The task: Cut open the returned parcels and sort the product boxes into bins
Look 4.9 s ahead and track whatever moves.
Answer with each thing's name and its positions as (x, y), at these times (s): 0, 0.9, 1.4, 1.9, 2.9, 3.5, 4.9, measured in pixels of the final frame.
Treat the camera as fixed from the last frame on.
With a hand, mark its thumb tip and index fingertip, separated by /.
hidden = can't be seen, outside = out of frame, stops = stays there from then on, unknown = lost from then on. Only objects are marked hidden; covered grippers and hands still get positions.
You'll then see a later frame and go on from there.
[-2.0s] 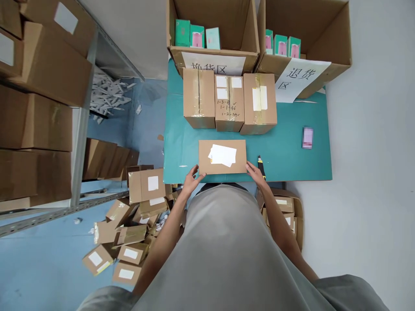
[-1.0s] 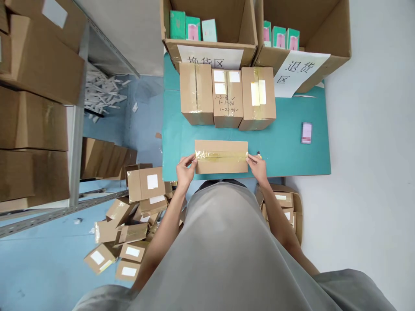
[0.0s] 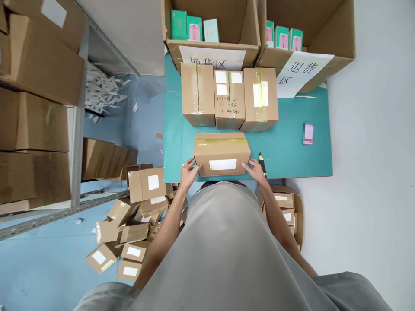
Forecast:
small taped cardboard parcel with white labels: (222, 155) (221, 154) (221, 156) (220, 160) (223, 160) (236, 159) (245, 157)
left hand: (200, 165)/(200, 162) (200, 173)/(200, 171) (193, 157)/(194, 157) (195, 159)/(195, 161) (199, 161)/(201, 167) (213, 158)/(214, 161) (224, 163)/(221, 163)
right hand: (242, 163)/(242, 162) (238, 168)/(239, 170) (245, 155)/(244, 157) (243, 157)/(244, 161) (245, 158)/(247, 158) (247, 161)/(250, 153) (274, 157)/(270, 154)

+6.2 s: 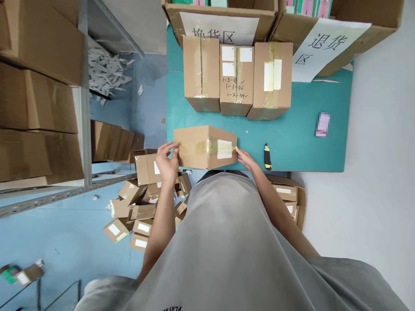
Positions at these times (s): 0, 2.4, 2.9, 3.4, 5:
small taped cardboard parcel with white labels: (206, 148) (229, 147) (227, 135) (227, 139) (222, 142)
left hand: (179, 146)/(178, 145) (214, 148)/(207, 145) (203, 156)/(202, 150) (204, 157)/(203, 152) (195, 91)/(190, 89)
right hand: (234, 146)/(231, 148) (243, 150)/(247, 152) (246, 155)/(248, 151) (243, 159)/(246, 162) (273, 100)/(273, 101)

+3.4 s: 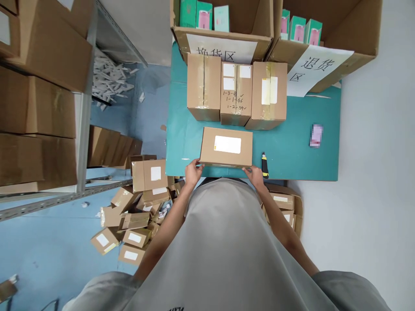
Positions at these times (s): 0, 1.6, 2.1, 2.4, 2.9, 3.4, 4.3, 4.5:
plain-topped taped cardboard parcel: (204, 86) (200, 84) (229, 94) (231, 92) (233, 88) stops
cardboard parcel with handwritten numbers: (236, 92) (233, 94) (261, 100) (262, 99) (264, 94) stops
cardboard parcel with taped-over white label: (269, 93) (267, 95) (294, 101) (294, 102) (296, 96) stops
black and yellow utility knife: (265, 165) (265, 165) (265, 165) (265, 165) (265, 160) (242, 142) (200, 149) (201, 149)
left hand: (203, 164)/(202, 160) (197, 102)/(192, 100) (227, 103)/(220, 101) (221, 105)/(208, 98) (212, 151)/(196, 134) (209, 158)/(204, 137) unknown
right hand: (242, 167)/(244, 170) (270, 112)/(270, 113) (296, 112)/(295, 117) (295, 123)/(300, 126) (262, 163)/(267, 156) (244, 144)/(245, 141) (208, 153)/(211, 149) (214, 151)/(214, 150)

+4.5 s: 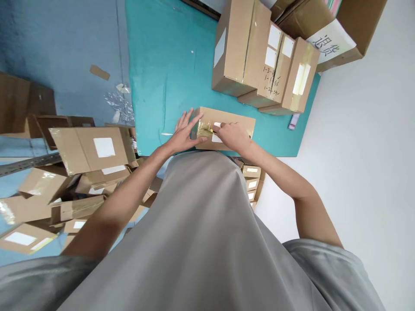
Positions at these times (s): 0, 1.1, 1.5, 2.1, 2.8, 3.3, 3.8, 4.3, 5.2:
small taped cardboard parcel with white labels: (225, 130) (222, 131) (206, 128) (246, 128) (249, 130) (250, 129) (250, 129) (250, 131) (252, 134)
black and yellow utility knife: (215, 130) (274, 142) (250, 144) (286, 141) (277, 136) (244, 137) (242, 136) (240, 147) (241, 147)
left hand: (207, 140)/(202, 113) (199, 136)/(189, 110) (171, 129)/(153, 102) (220, 137)/(213, 112) (238, 117)/(236, 110) (238, 118)/(236, 111) (238, 118)/(236, 112) (237, 119)/(237, 113) (237, 124)/(235, 118)
right hand: (218, 131)/(215, 128) (268, 141)/(265, 138) (238, 135)/(237, 141) (271, 134)/(270, 136) (269, 136)/(266, 133) (239, 138)/(238, 131) (238, 137)/(236, 131) (238, 153)/(237, 152) (239, 153)/(236, 151)

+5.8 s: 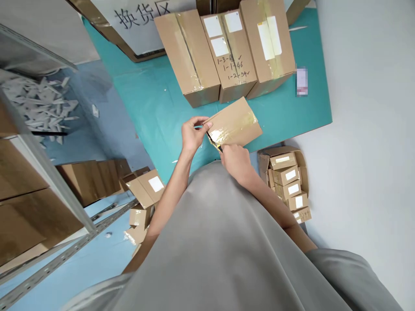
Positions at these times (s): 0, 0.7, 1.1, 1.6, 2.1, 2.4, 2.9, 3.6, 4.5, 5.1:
small taped cardboard parcel with white labels: (233, 126) (238, 124) (231, 124) (230, 124) (231, 125) (232, 125) (216, 140) (251, 127) stops
black and yellow utility knife: (218, 148) (265, 118) (260, 118) (258, 119) (261, 128) (272, 125) (245, 129) (280, 115) (239, 130) (242, 130)
left hand: (212, 124)/(209, 120) (227, 117)/(223, 109) (252, 117)/(250, 112) (251, 118)/(250, 113) (250, 117)/(249, 112) (247, 122)/(244, 113) (217, 144)/(212, 130) (235, 138)/(226, 131) stops
right hand: (223, 153)/(223, 155) (267, 120)/(264, 120) (264, 122)/(257, 115) (262, 123)/(257, 113) (264, 131)/(262, 123) (273, 127)/(271, 118) (241, 124)/(240, 126) (280, 119)/(278, 119) (247, 130)/(239, 130) (247, 129)/(243, 130)

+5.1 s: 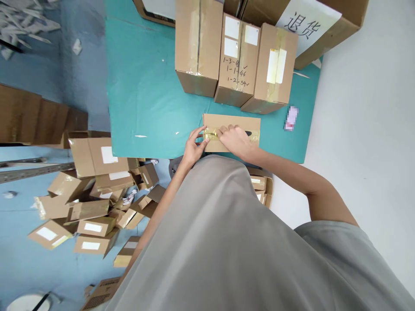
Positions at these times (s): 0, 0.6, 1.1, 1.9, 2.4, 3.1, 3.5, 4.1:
small taped cardboard parcel with white labels: (231, 134) (231, 135) (219, 136) (215, 131) (228, 131) (233, 132) stops
black and yellow utility knife: (220, 134) (274, 137) (264, 142) (249, 144) (250, 123) (234, 140) (218, 143) (214, 147)
left hand: (210, 139)/(206, 127) (207, 138)/(203, 127) (193, 135)/(189, 126) (181, 130)/(177, 124) (210, 136)/(205, 124) (209, 125)/(208, 117) stops
right hand: (224, 134)/(222, 134) (275, 140)/(266, 138) (264, 142)/(257, 140) (244, 139)/(245, 141) (246, 131)/(252, 121) (232, 145)/(231, 134) (219, 149)/(219, 134) (223, 158)/(220, 142)

